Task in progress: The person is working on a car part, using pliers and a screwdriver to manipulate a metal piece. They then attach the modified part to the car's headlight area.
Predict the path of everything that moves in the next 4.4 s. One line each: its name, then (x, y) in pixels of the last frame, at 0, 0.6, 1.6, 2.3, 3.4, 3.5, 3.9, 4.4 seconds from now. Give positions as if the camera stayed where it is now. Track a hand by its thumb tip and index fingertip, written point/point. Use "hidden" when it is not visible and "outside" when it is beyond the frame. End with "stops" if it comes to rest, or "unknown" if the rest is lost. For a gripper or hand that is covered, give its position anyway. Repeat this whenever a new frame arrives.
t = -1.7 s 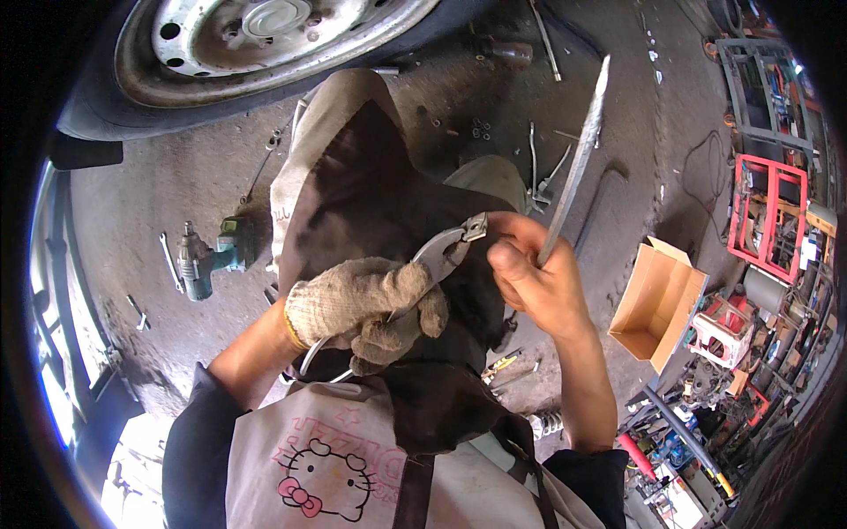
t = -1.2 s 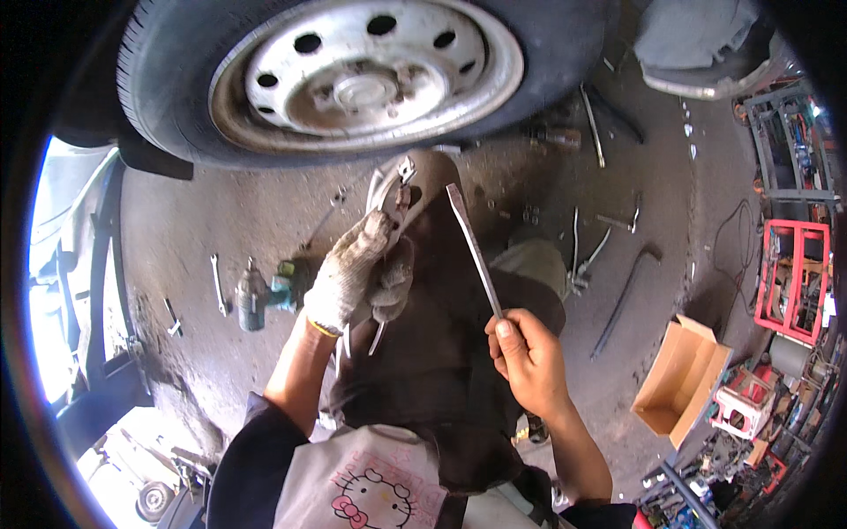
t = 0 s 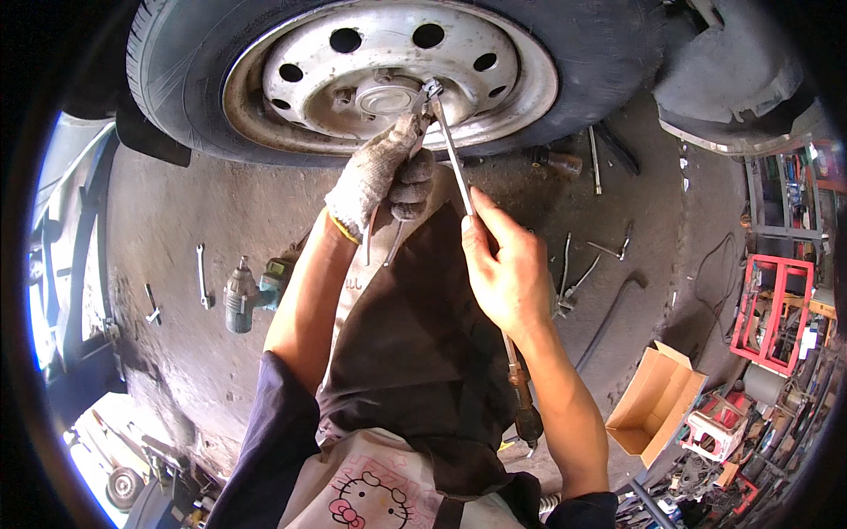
silver slip-joint pliers: (402, 159) (407, 164) (421, 163) (429, 166) (434, 142) (436, 141) (426, 148) (462, 213)
long flathead screwdriver: (487, 258) (481, 260) (480, 247) (524, 227) (514, 224) (514, 223) (513, 238) (546, 290)
small metal clip: (433, 87) (431, 87) (432, 87) (436, 89) (440, 89) (441, 89) (434, 87) (501, 143)
left hand: (408, 116)/(421, 140) (413, 120)/(434, 131) (428, 123)/(442, 137) (432, 120)/(444, 133) (453, 122)/(429, 117) (452, 123)/(429, 117) (442, 120)/(424, 120) (502, 202)/(488, 164)
right hand: (467, 222)/(473, 193) (461, 219)/(464, 193) (460, 218)/(466, 199) (483, 180)/(485, 166) (469, 167)/(465, 171) (469, 165)/(462, 171) (473, 182)/(467, 178) (530, 284)/(538, 256)

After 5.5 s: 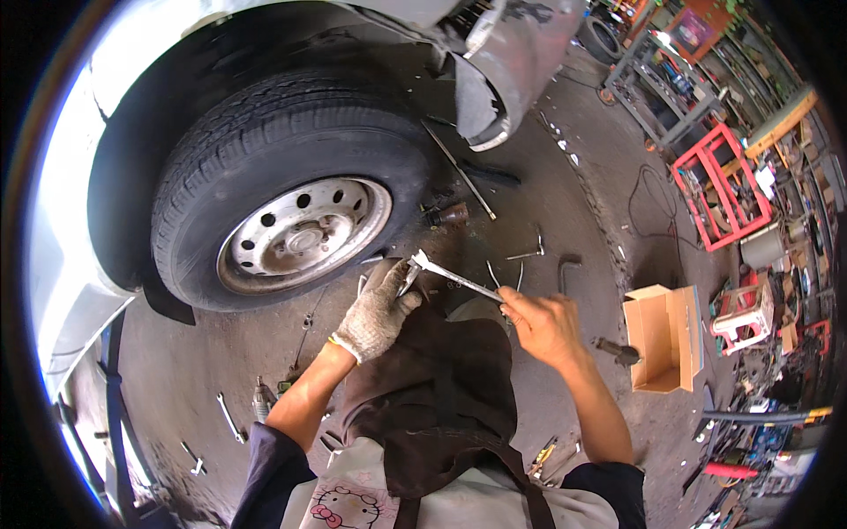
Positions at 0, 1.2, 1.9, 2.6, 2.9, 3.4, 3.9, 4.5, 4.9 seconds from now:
silver slip-joint pliers: (400, 291) (466, 342) (460, 346) (418, 309) (417, 311) (418, 308) (419, 312) (411, 308) (414, 304)
long flathead screwdriver: (527, 308) (544, 277) (537, 284) (505, 329) (504, 332) (504, 330) (523, 324) (539, 312) (546, 311)
small metal clip: (420, 258) (495, 297) (489, 306) (434, 265) (433, 266) (432, 264) (438, 272) (436, 265) (430, 264)
left hand: (419, 298)/(403, 261) (469, 329)/(502, 333) (452, 336)/(486, 345) (443, 307)/(435, 282) (441, 311)/(432, 286) (444, 311)/(429, 276) (439, 317)/(421, 284) (437, 311)/(429, 281) (429, 304)/(413, 275)
right hand: (504, 310)/(502, 290) (499, 303)/(481, 292) (488, 314)/(477, 305) (496, 334)/(489, 331) (496, 339)/(494, 331) (496, 336)/(496, 328) (514, 328)/(518, 322) (511, 309)/(506, 288) (510, 304)/(503, 281)

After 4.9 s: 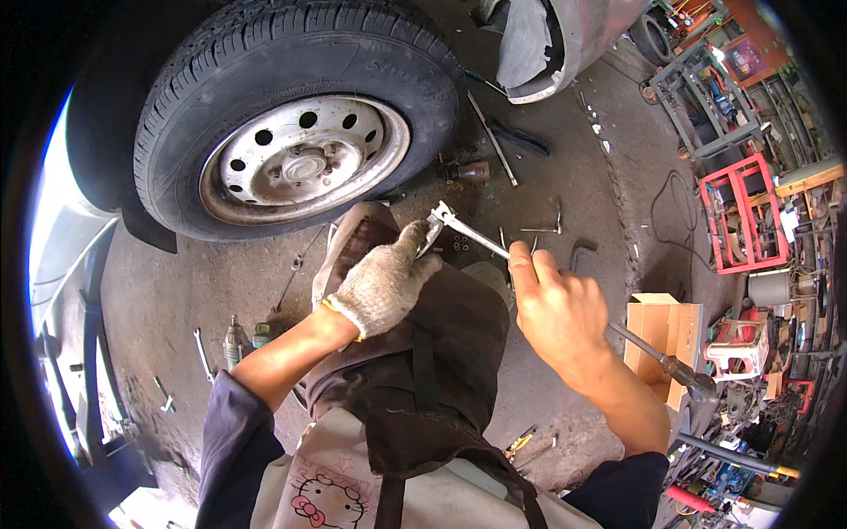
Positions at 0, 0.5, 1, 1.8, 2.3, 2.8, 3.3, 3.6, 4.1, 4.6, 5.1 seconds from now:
silver slip-joint pliers: (414, 257) (408, 253) (411, 249) (405, 249) (436, 261) (460, 298) (471, 314) (466, 318) (457, 322) (408, 285) (446, 269)
long flathead screwdriver: (569, 294) (564, 289) (556, 285) (557, 271) (566, 317) (551, 262) (548, 283) (543, 287) (523, 292) (562, 272) (534, 293)
small metal clip: (442, 213) (435, 210) (437, 204) (432, 208) (466, 227) (501, 250) (507, 272) (505, 273) (492, 277) (521, 251) (493, 262)
left hand: (433, 260)/(420, 223) (425, 256)/(419, 228) (429, 251)/(422, 225) (426, 251)/(419, 229) (453, 265)/(446, 238) (467, 294)/(500, 302) (469, 307)/(505, 322) (460, 307)/(491, 325) (450, 312)/(478, 330) (378, 254)/(442, 271) (486, 261)/(475, 256)
right hand: (529, 277)/(526, 247) (521, 268)/(518, 245) (515, 261)/(512, 236) (514, 255)/(507, 230) (534, 293)/(535, 275) (524, 258)/(502, 254) (513, 276)/(490, 275) (505, 275)/(491, 268) (486, 283)/(485, 274) (532, 251)/(521, 251) (493, 272)/(487, 266)

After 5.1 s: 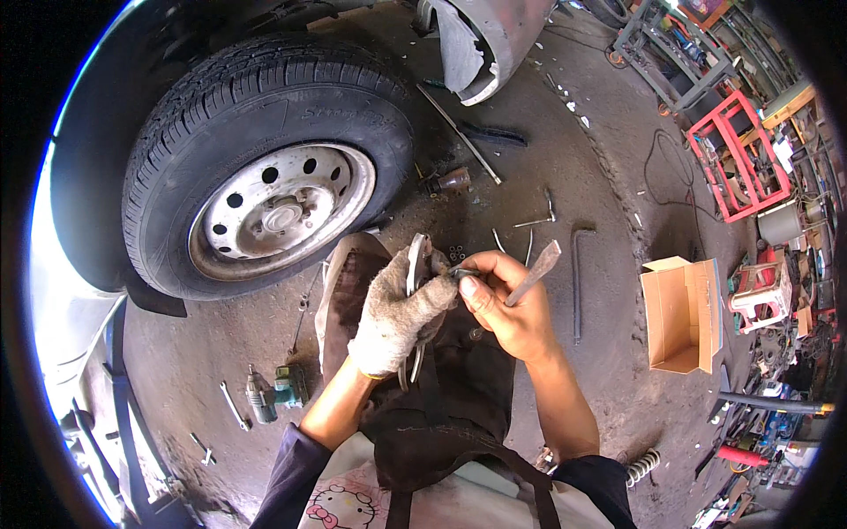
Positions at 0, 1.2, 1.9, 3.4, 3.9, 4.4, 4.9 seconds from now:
silver slip-joint pliers: (414, 291) (407, 283) (438, 304) hidden (436, 254) stops
long flathead screwdriver: (516, 294) (542, 269) hidden (532, 319) (532, 319) (532, 319) hidden
small metal clip: (462, 274) (520, 258) (487, 295) (481, 271) (444, 271) (454, 164) outside
silver front bumper: (490, 42) (490, 42) (490, 42) (490, 42) (490, 42) outside outside
left hand: (450, 276)/(443, 272) (419, 249)/(417, 248) (452, 280)/(447, 282) (480, 256)/(475, 263) (438, 252)/(435, 253) outside outside
right hand: (463, 283)/(460, 278) (516, 261)/(516, 256) (480, 298)/(482, 293) (471, 278)/(481, 265) (447, 280)/(454, 265) (455, 161)/(438, 144) outside

